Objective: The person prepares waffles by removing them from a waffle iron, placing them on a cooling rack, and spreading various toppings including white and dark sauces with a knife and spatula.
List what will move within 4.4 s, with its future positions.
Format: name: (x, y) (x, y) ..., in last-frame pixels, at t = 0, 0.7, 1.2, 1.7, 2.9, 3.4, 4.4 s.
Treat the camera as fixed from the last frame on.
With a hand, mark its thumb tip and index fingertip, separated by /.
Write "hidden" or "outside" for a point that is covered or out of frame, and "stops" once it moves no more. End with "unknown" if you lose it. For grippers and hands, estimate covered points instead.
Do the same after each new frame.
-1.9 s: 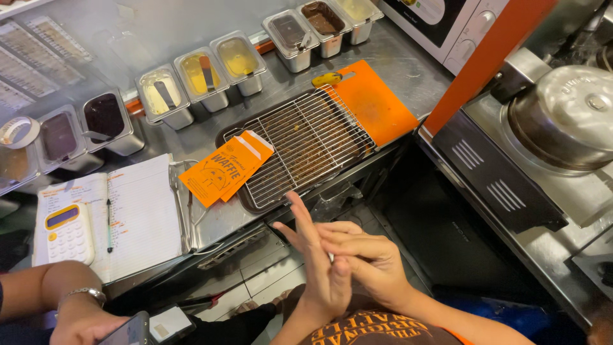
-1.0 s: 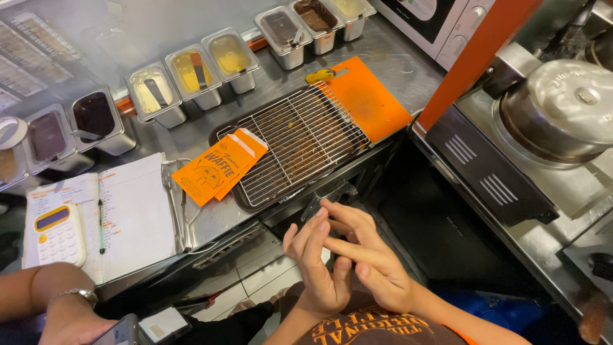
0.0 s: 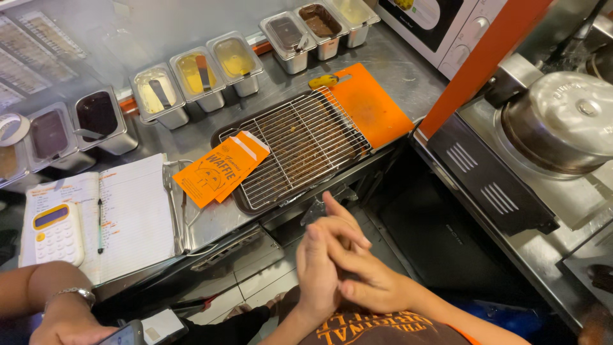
left hand: (305, 223)/(343, 231) (283, 218)/(307, 265) (334, 232)/(351, 235) (291, 217)/(318, 261) (290, 226)/(325, 244) (280, 224)/(314, 248) (265, 233)/(299, 261)
right hand: (346, 288)/(314, 236) (316, 299)/(315, 286) (352, 264)/(324, 238) (319, 285)/(309, 268) (321, 277)/(304, 228) (312, 281)/(292, 241) (300, 291)/(299, 274)

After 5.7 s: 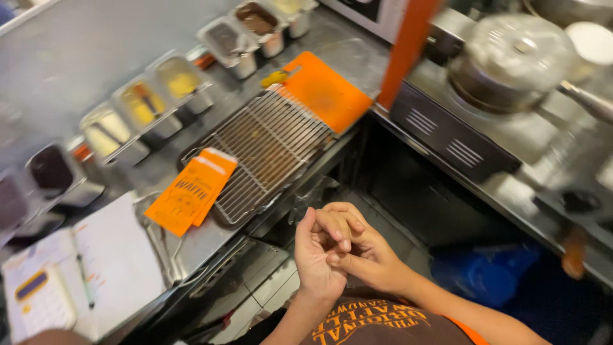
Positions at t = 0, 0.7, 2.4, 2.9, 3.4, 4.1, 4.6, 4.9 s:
left hand: (307, 210)/(332, 238) (498, 231)/(533, 261) unknown
right hand: (332, 259)/(325, 239) (520, 285)/(513, 277) unknown

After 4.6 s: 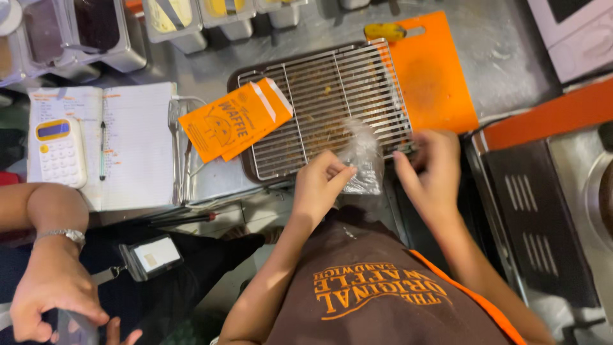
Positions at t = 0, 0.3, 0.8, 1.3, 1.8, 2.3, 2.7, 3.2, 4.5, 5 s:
metal tongs: (180, 151) (180, 151) (180, 151) (180, 151) (173, 153) (132, 137) (545, 272) outside outside outside
left hand: (354, 176)/(347, 177) (328, 152)/(342, 179) (292, 198)/(293, 188) (116, 179)/(155, 129) (171, 183)/(169, 184) (164, 190)/(163, 195) outside outside outside outside
right hand: (396, 158)/(408, 151) (342, 178)/(341, 182) (309, 190)/(313, 189) (226, 236)/(228, 233) (229, 283)/(233, 276) (304, 254)/(298, 237) (519, 329)/(508, 284) outside outside outside

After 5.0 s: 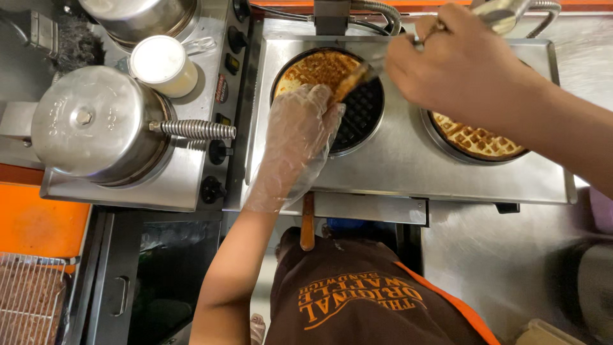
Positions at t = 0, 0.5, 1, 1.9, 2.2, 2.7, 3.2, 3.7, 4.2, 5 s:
metal tongs: (383, 63) (371, 109) (359, 123) (382, 36) (208, 159) outside outside (159, 235) (564, 139) (531, 115)
round waffle: (316, 79) (329, 97) (340, 91) (358, 41) (207, 91) (5, 317) (13, 328) outside stops
round waffle: (476, 134) (476, 134) (476, 134) (476, 134) (476, 134) (476, 134) (476, 134) (476, 134) (476, 134) (505, 88)
left hand: (338, 105)/(326, 105) (320, 107)/(301, 114) (318, 101)/(316, 83) (260, 85)/(262, 65) (110, 202)/(176, 138) outside outside outside (29, 217)/outside (484, 141)/(482, 119)
right hand: (426, 55)/(433, 56) (412, 104)/(394, 90) (376, 129)/(373, 102) (387, 59)/(407, 53) (266, 190)/(251, 182) outside outside (154, 275)/(125, 252) outside outside

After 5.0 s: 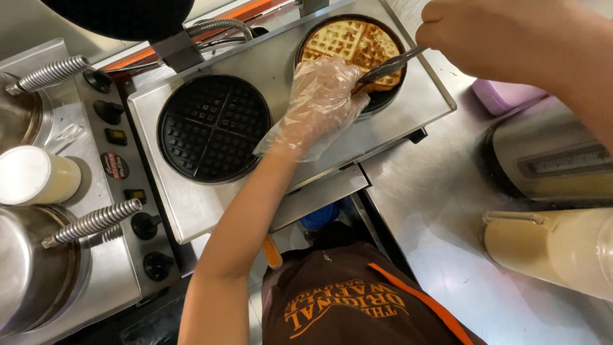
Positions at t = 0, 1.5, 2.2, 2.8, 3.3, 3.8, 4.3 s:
metal tongs: (393, 65) hidden outside outside outside outside outside
round waffle: (352, 53) hidden outside outside outside outside outside
left hand: (364, 100)/(355, 84) (80, 152)/(130, 82) outside outside outside outside outside
right hand: (448, 41)/(441, 45) (338, 27)/(346, 25) outside outside outside outside outside

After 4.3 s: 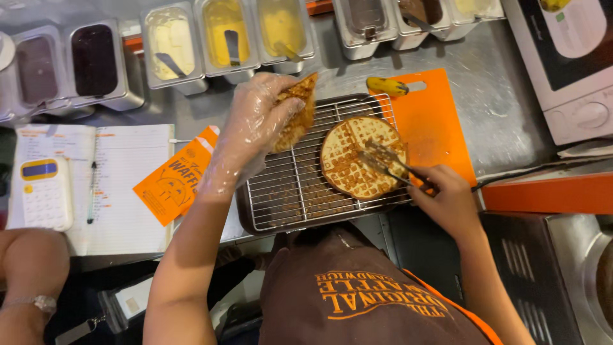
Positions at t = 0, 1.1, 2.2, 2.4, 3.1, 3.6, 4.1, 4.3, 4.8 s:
metal tongs: (395, 167) (392, 171) (420, 140) (449, 134) (514, 120) (387, 187) (536, 113) (372, 158) (381, 159)
round waffle: (292, 113) (346, 148) (411, 126) (433, 112) (538, 97) (342, 148) (557, 96) (362, 139) (359, 145)
round waffle: (363, 157) (363, 157) (370, 171) (341, 153) (285, 139) stops
left hand: (300, 106)/(295, 87) (340, 145)/(355, 126) (358, 145)/(350, 126) (317, 137)/(313, 121) (221, 115)/(221, 102) (338, 125)/(344, 117) (251, 113)/(254, 95) (226, 121)/(232, 105) (306, 129)/(300, 105)
right hand: (411, 188)/(414, 169) (383, 175)/(388, 159) (429, 182)/(438, 181) (457, 174)/(467, 176) (486, 165)/(491, 163) (400, 205)/(401, 179) (503, 157)/(513, 159) (408, 182)/(415, 179) (400, 191)/(405, 178)

